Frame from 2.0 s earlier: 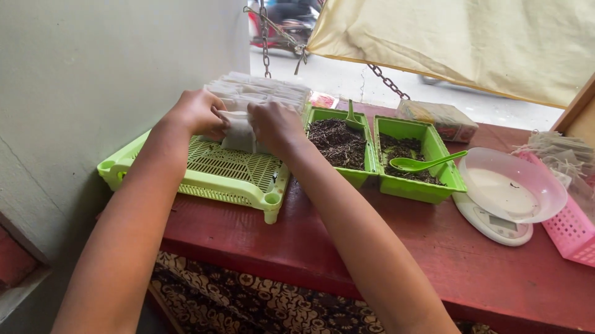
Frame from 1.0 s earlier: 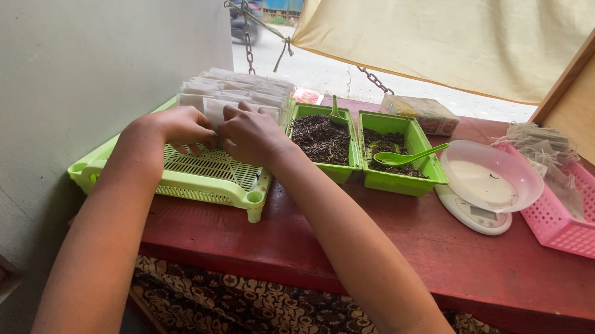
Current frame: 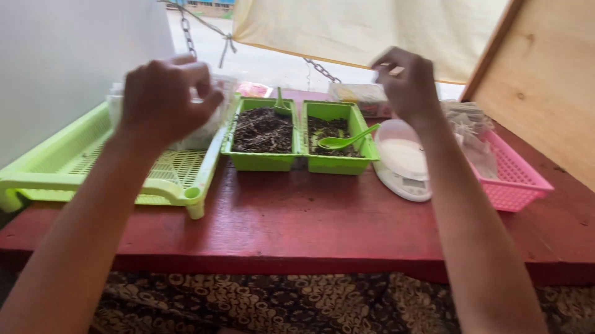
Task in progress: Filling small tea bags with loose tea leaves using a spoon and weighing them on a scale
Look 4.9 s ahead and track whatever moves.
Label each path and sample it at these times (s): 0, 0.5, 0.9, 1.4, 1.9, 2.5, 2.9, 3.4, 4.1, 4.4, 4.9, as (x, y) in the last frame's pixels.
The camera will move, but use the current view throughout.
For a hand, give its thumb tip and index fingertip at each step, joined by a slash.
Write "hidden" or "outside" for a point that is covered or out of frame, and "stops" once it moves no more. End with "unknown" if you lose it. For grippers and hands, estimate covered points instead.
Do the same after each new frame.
white drawstring tea bag: hidden hidden hidden (507, 124) (479, 87) (338, 90) (329, 104) (332, 113) (334, 118) (336, 121) (335, 124)
left hand: (216, 90)/(203, 98) (472, 134)/(467, 131) (481, 142)/(474, 136) (499, 129)/(502, 117) (477, 93)/(471, 85) (317, 116)/(328, 78) (302, 125)/(315, 80) (346, 139)/(336, 97) (341, 148)/(338, 106) (342, 140)/(335, 112) (342, 142)/(338, 111)
right hand: (383, 69)/(370, 67) (481, 150)/(478, 139) (480, 150)/(480, 144) (513, 121)/(519, 115) (479, 80)/(493, 79) (359, 90)/(353, 89) (353, 112)/(347, 101) (339, 119)/(338, 108) (333, 128)/(336, 109) (336, 124)/(338, 114) (340, 125)/(339, 117)

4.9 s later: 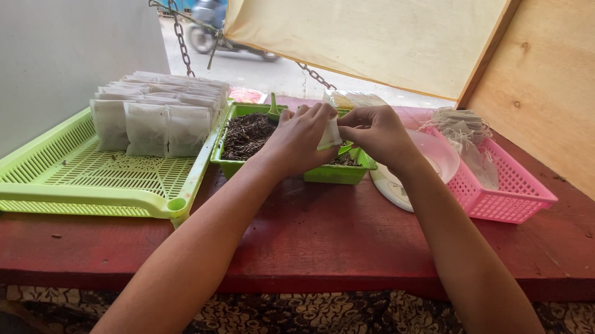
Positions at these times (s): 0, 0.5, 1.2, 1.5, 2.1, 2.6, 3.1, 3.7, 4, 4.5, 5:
white drawstring tea bag: (329, 131) (328, 132) (325, 128) (324, 128) (323, 130) (321, 127) (309, 114) (306, 109) stops
green plastic spoon: (344, 149) (344, 149) (344, 149) (344, 149) (344, 149) (344, 149) (337, 148) (340, 126) (333, 115) (319, 118) (321, 118)
left hand: (337, 150)/(333, 118) (336, 155)/(336, 114) (335, 148)/(330, 115) (335, 146)/(328, 121) (331, 148)/(327, 116) (325, 145)/(324, 119) (316, 124)/(311, 108) (317, 117)/(305, 107) (311, 115)/(300, 103) (313, 111)/(300, 111) (315, 115)/(302, 111)
right hand: (335, 132)/(333, 123) (332, 135)/(330, 124) (335, 136)/(333, 124) (335, 136)/(334, 124) (333, 131)/(332, 131) (339, 127)/(341, 117) (355, 145)/(359, 143) (353, 121)/(359, 116) (347, 106)/(348, 108) (327, 113)/(332, 119) (327, 117)/(322, 114)

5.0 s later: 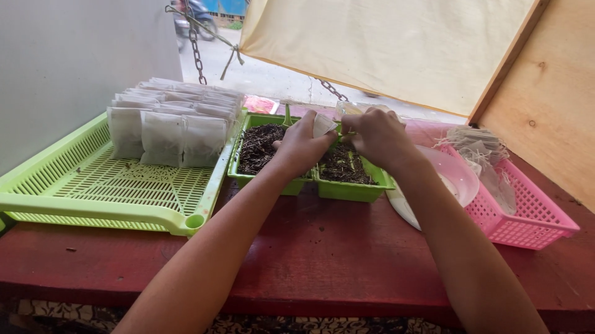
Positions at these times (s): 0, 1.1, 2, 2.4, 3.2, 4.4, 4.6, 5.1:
green plastic spoon: (340, 135) (348, 165) (347, 162) (351, 160) (359, 148) (364, 162) (365, 166) (360, 167)
right hand: (347, 135)/(342, 131) (356, 153)/(345, 157) (354, 147)/(355, 155) (360, 145)/(363, 155) (373, 130)/(369, 129) (374, 152)/(360, 154) (372, 158)/(364, 157) (362, 156)/(354, 162)

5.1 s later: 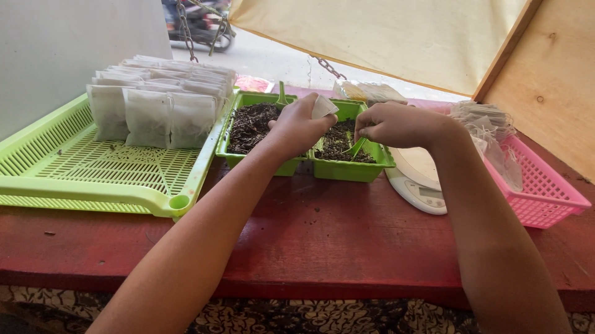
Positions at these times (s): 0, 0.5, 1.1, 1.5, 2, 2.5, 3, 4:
white drawstring tea bag: (323, 108) (324, 107) (324, 106) (323, 114) (326, 120) (325, 120) (327, 119) (326, 98)
green plastic spoon: (358, 145) (355, 142) (358, 137) (364, 124) (366, 115) (360, 112) (362, 111) (353, 79)
left hand: (332, 116)/(323, 105) (333, 116)/(326, 111) (333, 116)/(324, 110) (327, 131)/(322, 111) (333, 139)/(325, 121) (337, 136)/(324, 121) (341, 134)/(326, 120) (355, 103)/(346, 91)
right hand: (361, 133)/(352, 140) (362, 128)/(361, 143) (372, 120)/(366, 134) (382, 108)/(374, 117) (390, 99)/(379, 106) (382, 94)/(370, 99) (379, 96)/(369, 101) (357, 81)/(364, 68)

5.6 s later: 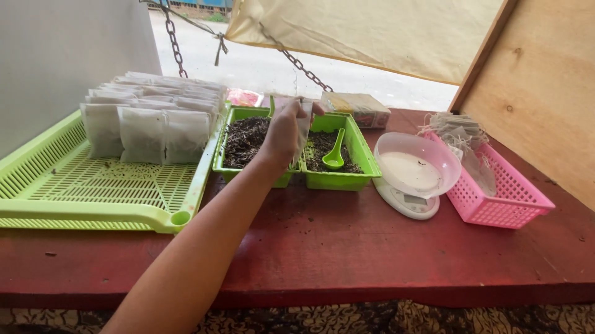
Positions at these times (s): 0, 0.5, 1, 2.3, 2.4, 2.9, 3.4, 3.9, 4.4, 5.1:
white drawstring tea bag: (302, 125) (300, 130) (308, 127) (346, 118) (347, 117) (352, 111) (351, 112) (350, 116) stops
left hand: (305, 116)/(321, 112) (303, 114)/(322, 112) (314, 115)/(336, 113) (346, 131)/(346, 119) (344, 129)/(344, 116) (338, 135)/(338, 124) (342, 139)/(342, 129) (345, 138)/(343, 125) (344, 136)/(343, 116) (343, 136)/(344, 116)
right hand: (329, 316)/(347, 319) outside/(364, 328) unknown

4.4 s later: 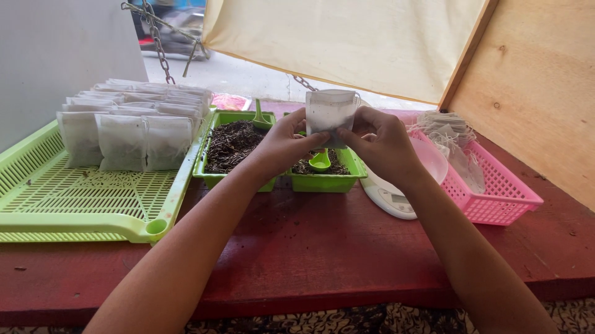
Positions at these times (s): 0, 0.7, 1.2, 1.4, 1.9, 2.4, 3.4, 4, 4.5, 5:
left hand: (327, 135)/(326, 116) (327, 136)/(327, 115) (327, 130)/(328, 118) (329, 130)/(329, 115) (325, 121)/(323, 121) (323, 124)/(317, 126) (323, 127)/(318, 128) (321, 125)/(317, 121) (319, 122)/(316, 119) (330, 133)/(327, 123)
right hand: (334, 131)/(344, 130) (334, 131)/(340, 127) (336, 134)/(341, 126) (332, 138)/(336, 127) (334, 132)/(338, 129) (337, 131)/(343, 131) (337, 131)/(342, 127) (343, 126)/(344, 125) (335, 129)/(336, 125) (342, 122)/(342, 119)

